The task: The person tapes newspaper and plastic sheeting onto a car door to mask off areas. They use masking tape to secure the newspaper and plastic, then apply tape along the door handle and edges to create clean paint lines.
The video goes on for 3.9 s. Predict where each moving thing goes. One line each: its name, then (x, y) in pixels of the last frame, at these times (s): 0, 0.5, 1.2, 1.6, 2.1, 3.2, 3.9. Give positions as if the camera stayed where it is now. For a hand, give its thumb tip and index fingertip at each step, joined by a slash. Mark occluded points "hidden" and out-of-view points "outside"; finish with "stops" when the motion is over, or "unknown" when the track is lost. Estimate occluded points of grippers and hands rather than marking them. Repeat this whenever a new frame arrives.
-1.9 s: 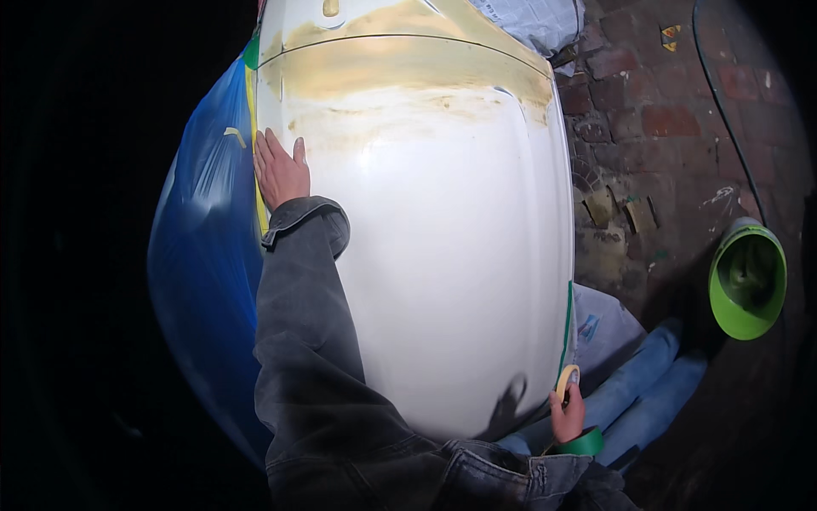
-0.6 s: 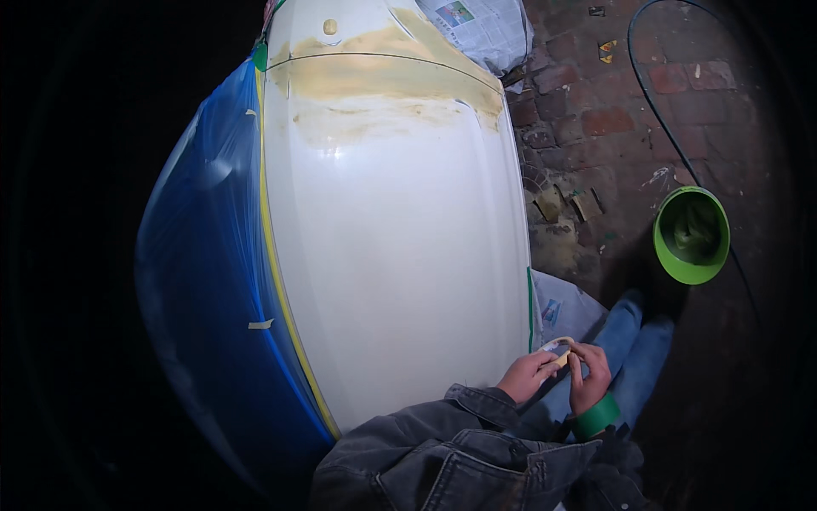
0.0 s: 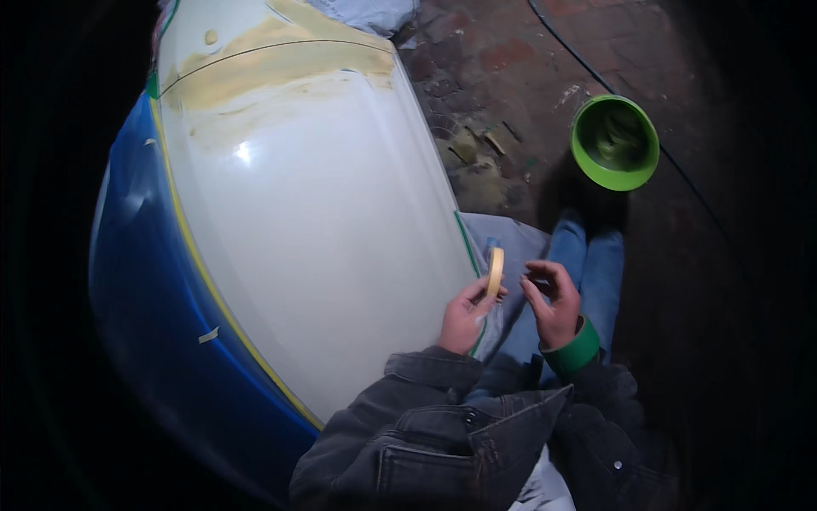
yellow masking tape roll: (494, 273) (492, 267) (485, 283) (511, 281) (496, 297) (480, 300) (488, 287)
left hand: (493, 300)/(498, 284) (492, 303)/(499, 282) (460, 283)/(474, 262) (503, 320)/(504, 289) (480, 314)/(499, 294) (490, 350)/(498, 339) (496, 326)/(498, 313)
right hand: (524, 286)/(529, 268) (514, 285)/(515, 249) (493, 314)/(496, 298) (512, 308)/(504, 276) (517, 316)/(525, 287) (508, 340)/(527, 295) (516, 306)/(517, 284)

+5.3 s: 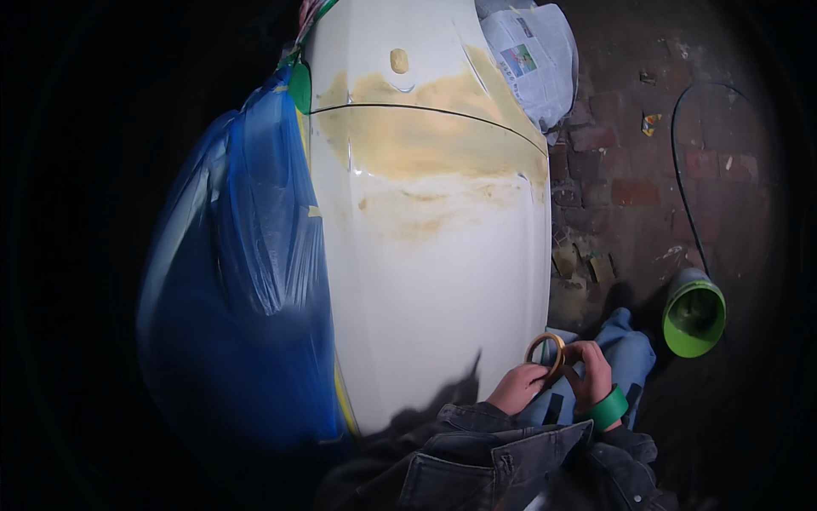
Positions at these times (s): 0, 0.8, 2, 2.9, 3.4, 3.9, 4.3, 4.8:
yellow masking tape roll: (545, 359) (579, 252) (551, 266) (542, 207) (539, 185) (535, 164) (533, 156) (531, 155)
left hand: (543, 381)/(547, 374) (600, 293)/(599, 288) (571, 287)/(570, 286) (555, 250)/(558, 226) (562, 206)/(560, 198) (565, 200)/(564, 176) (561, 192)/(563, 164) (560, 185)/(561, 158)
right hand: (565, 370)/(568, 355) (583, 219)/(583, 202) (319, 107)/(320, 115) (566, 184)/(557, 174) (575, 164)/(567, 151) (572, 150)/(558, 159) (575, 137)/(562, 142) (576, 142)/(561, 143)

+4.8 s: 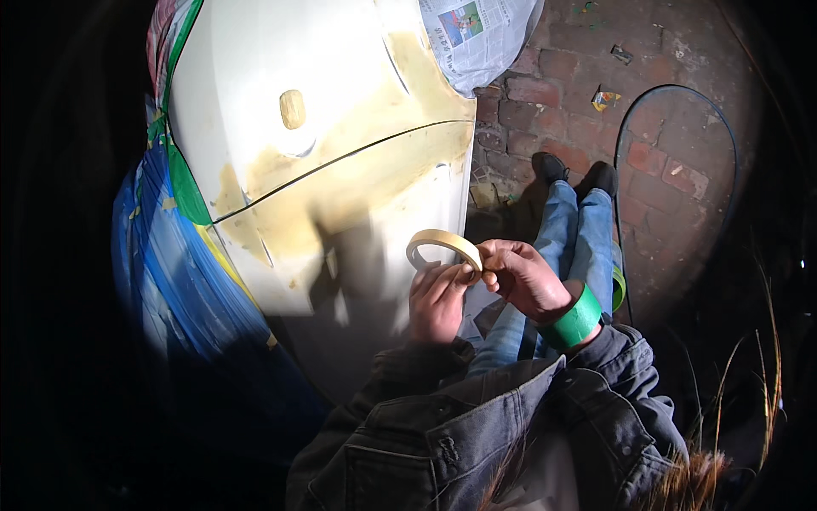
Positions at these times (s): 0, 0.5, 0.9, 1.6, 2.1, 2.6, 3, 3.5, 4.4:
yellow masking tape roll: (444, 257) (435, 254) (441, 262) (452, 275) (417, 273) (459, 275) (479, 277) (350, 291) (186, 393)
strip of yellow masking tape: hidden hidden hidden (489, 268) (458, 303) (484, 276) (479, 258) (426, 294) (261, 380)
left hand: (467, 280)/(473, 262) (455, 288)/(460, 270) (460, 294)/(462, 277) (459, 287)/(458, 263) (400, 251)/(402, 246) (454, 274)/(473, 262) (469, 272)/(475, 257) (419, 308)/(405, 298) (251, 398)/(238, 403)
right hand: (490, 261)/(476, 258) (485, 263)/(478, 250) (485, 267)/(488, 259) (512, 258)/(525, 258) (495, 300)/(510, 305) (502, 271)/(516, 275) (490, 265)/(519, 266) (425, 307)/(465, 306) (281, 368)/(301, 352)

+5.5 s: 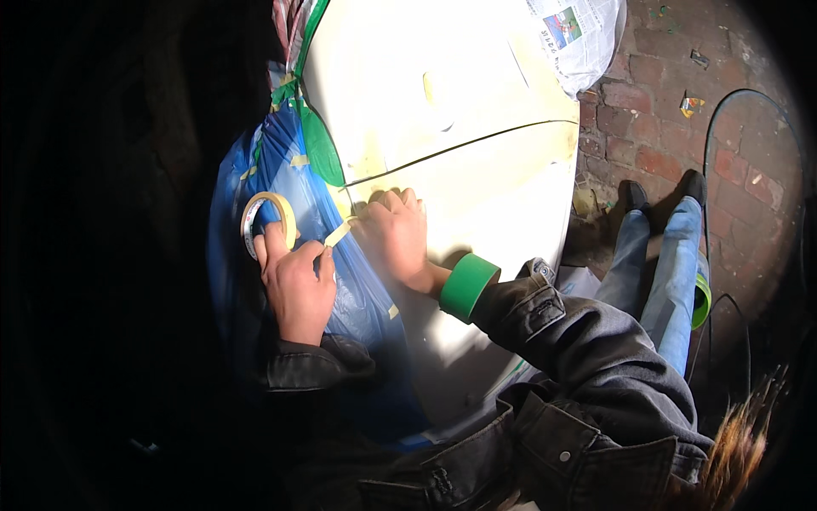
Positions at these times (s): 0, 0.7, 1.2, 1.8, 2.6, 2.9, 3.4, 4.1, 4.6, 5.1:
yellow masking tape roll: (268, 226) (265, 231) (265, 232) (267, 231) (264, 233) (259, 238) (255, 240) (220, 280) (252, 332) (303, 331)
strip of yellow masking tape: (341, 231) (334, 235) (334, 236) (330, 235) (328, 235) (321, 239) (310, 244) (310, 243) (310, 242) (315, 237)
left hand: (325, 255)/(318, 253) (320, 256)/(313, 259) (320, 256)/(313, 258) (319, 255)/(311, 257) (315, 252)/(307, 255) (308, 254)/(301, 257) (299, 251)/(295, 255) (275, 272)/(258, 286) (309, 334)/(299, 347) (361, 346)/(350, 352)
right hand: (361, 224)/(366, 215) (358, 222)/(363, 216) (358, 226)/(364, 219) (353, 215)/(364, 194) (377, 245)/(347, 214) (369, 242)/(344, 219) (322, 233)/(341, 223) (312, 248)/(343, 208) (337, 219)/(359, 214) (325, 233)/(352, 216)

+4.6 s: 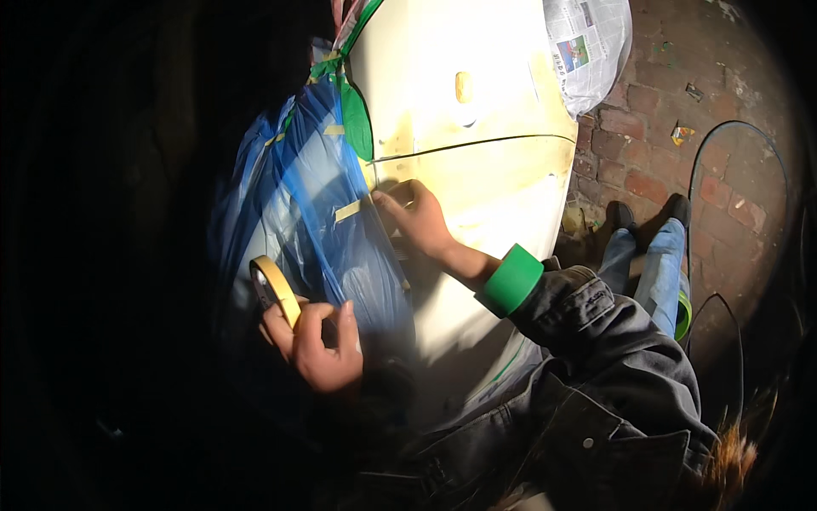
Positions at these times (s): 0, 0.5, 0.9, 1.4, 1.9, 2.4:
yellow masking tape roll: (276, 295) (335, 298) (545, 263) (669, 270) (716, 337) (775, 404)
left hand: (342, 303)/(329, 317) (397, 319)/(385, 324) (548, 273)/(554, 259) (652, 258)/(670, 235) (695, 379)/(704, 369) (755, 439)/(757, 432)
right hand: (373, 194)/(391, 195) (355, 208)/(382, 198) (566, 229)/(550, 237) (691, 280)/(682, 268) (736, 316)/(729, 297) (772, 375)/(784, 379)

